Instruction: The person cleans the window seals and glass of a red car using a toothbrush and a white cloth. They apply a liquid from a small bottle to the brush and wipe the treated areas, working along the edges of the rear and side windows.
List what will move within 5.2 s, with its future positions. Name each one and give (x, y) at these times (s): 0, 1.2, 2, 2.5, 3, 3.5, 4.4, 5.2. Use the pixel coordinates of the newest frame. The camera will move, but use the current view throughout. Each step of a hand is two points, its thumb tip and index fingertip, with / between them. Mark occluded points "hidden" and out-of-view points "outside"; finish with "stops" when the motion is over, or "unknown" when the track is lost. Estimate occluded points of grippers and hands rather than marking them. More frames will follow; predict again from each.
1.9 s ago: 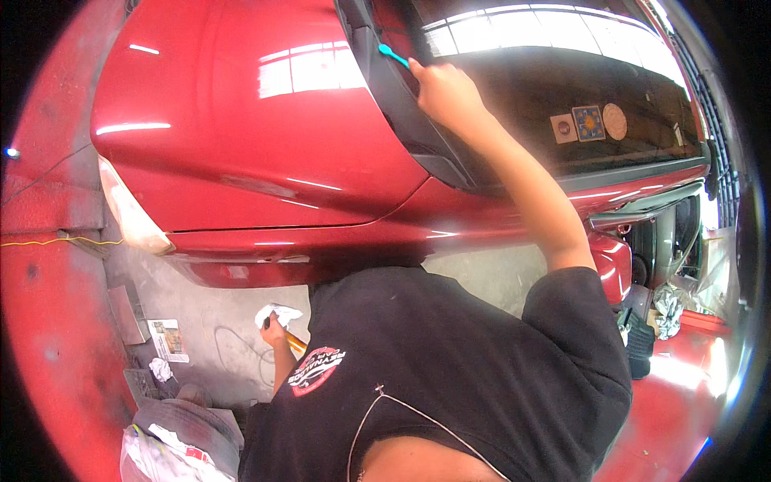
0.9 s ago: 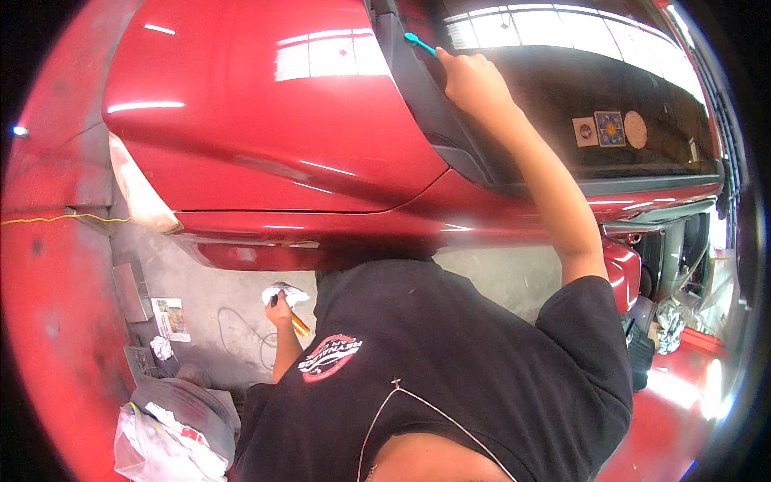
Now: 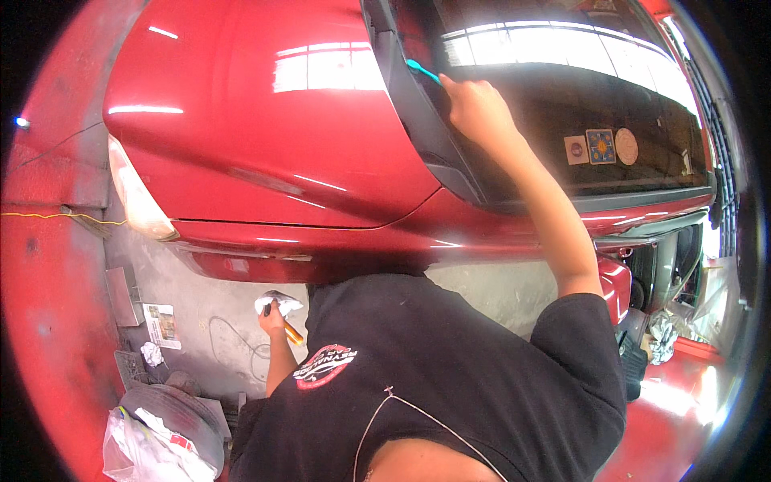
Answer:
turquoise toothbrush: (432, 76) (433, 99) (405, 20) outside (407, 41) (402, 14) (397, 4) (432, 82)
right hand: (456, 98)/(443, 79) (453, 121)/(443, 98) (415, 37)/(418, 39) (399, 2)/(402, 6) (419, 57)/(420, 55) (412, 30)/(415, 32) (408, 17)/(409, 16) (452, 104)/(441, 86)

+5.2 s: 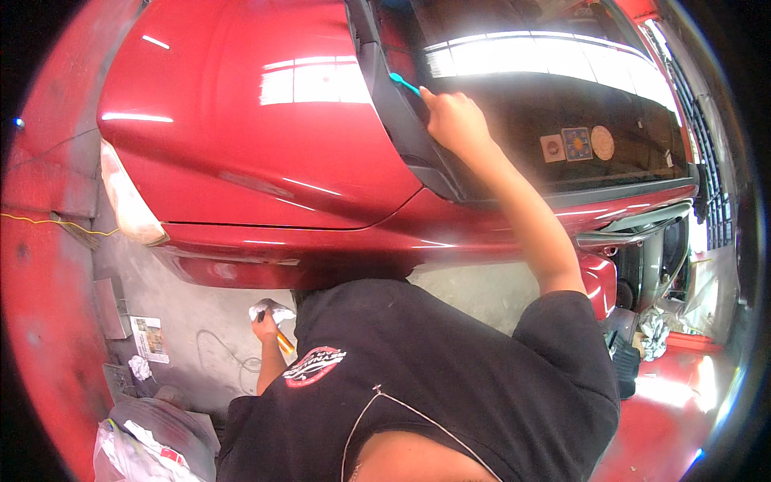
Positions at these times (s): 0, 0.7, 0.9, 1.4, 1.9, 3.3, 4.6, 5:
turquoise toothbrush: (416, 90) (422, 95) (416, 94) (415, 89) (422, 94) (419, 98) (422, 101) (404, 62)
white cloth: (273, 311) (272, 316) (272, 319) (273, 320) (268, 323) (269, 321) (260, 320) (260, 316)
right hand: (435, 110)/(425, 94) (443, 116)/(430, 99) (439, 113)/(424, 95) (441, 110)/(425, 91) (443, 112)/(427, 94) (440, 116)/(426, 97) (442, 119)/(428, 97) (422, 82)/(414, 68)

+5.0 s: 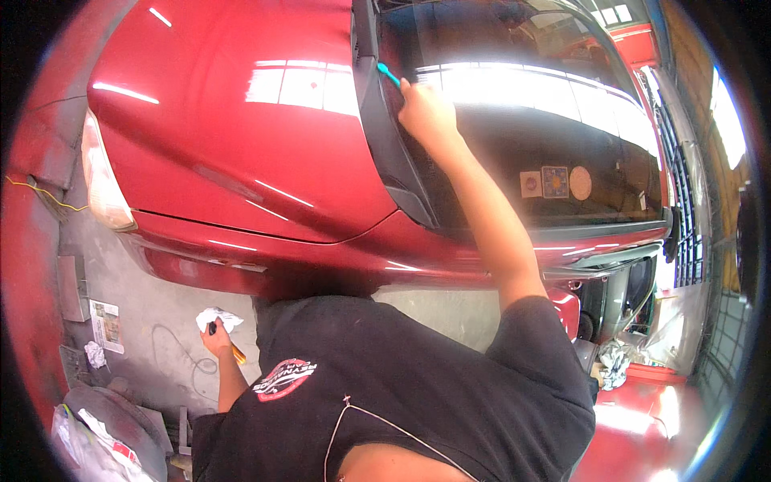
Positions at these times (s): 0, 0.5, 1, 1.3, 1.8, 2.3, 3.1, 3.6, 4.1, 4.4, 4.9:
turquoise toothbrush: (396, 82) (394, 89) (403, 89) (297, 191) (323, 207) (281, 196) (152, 223) (155, 213) (155, 229) (162, 228) (173, 239)
white cloth: (219, 319) (208, 331) (163, 292) (277, 174) (339, 162) (453, 71) (386, 4) (385, 9) (390, 19) (387, 26) (383, 42)
small amber spray bottle: (233, 349) (227, 358) (174, 347) (232, 261) (286, 230) (258, 239) (162, 249) (163, 238) (165, 257) (170, 258) (181, 273)
left hand: (218, 319)/(212, 322) (206, 331)/(202, 335) (158, 314)/(162, 315) (266, 232)/(262, 201) (343, 205)/(330, 198) (290, 184)/(292, 198) (131, 200)/(148, 207) (140, 192)/(151, 198) (139, 209)/(152, 205) (145, 209)/(159, 212) (158, 223)/(171, 222)
right hand: (411, 104)/(405, 89) (407, 105)/(405, 94) (415, 125)/(425, 87) (338, 240)/(353, 185) (381, 203)/(392, 168) (476, 81)/(488, 59) (377, 8)/outside (382, 9)/(380, 0) (382, 21)/(378, 13) (380, 32)/(378, 23) (380, 55)/(377, 45)

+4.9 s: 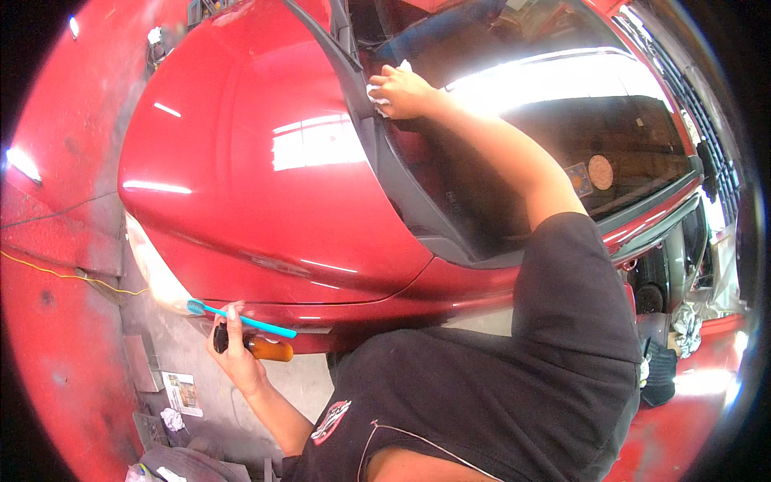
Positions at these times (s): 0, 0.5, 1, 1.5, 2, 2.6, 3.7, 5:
turquoise toothbrush: (242, 319) (246, 328) (250, 335) (251, 331) (230, 326) (221, 339) (216, 392) (282, 412)
white cloth: (381, 93) (387, 124) (396, 155) (406, 167) (391, 129) (397, 109) (396, 112) (378, 73)
small amber spray bottle: (255, 346) (258, 354) (261, 361) (262, 358) (245, 351) (239, 361) (238, 407) (300, 424)
left hand: (227, 309)/(237, 305) (233, 318)/(243, 316) (238, 322)/(248, 324) (236, 320)/(247, 319) (214, 316)/(226, 314) (200, 333)/(214, 329) (200, 392)/(206, 387) (270, 407)/(276, 413)
right hand: (382, 107)/(376, 97) (390, 137)/(386, 125) (406, 166)/(400, 154) (415, 178)/(410, 166) (394, 136)/(392, 125) (392, 111)/(383, 102) (394, 121)/(387, 110) (372, 78)/(375, 70)

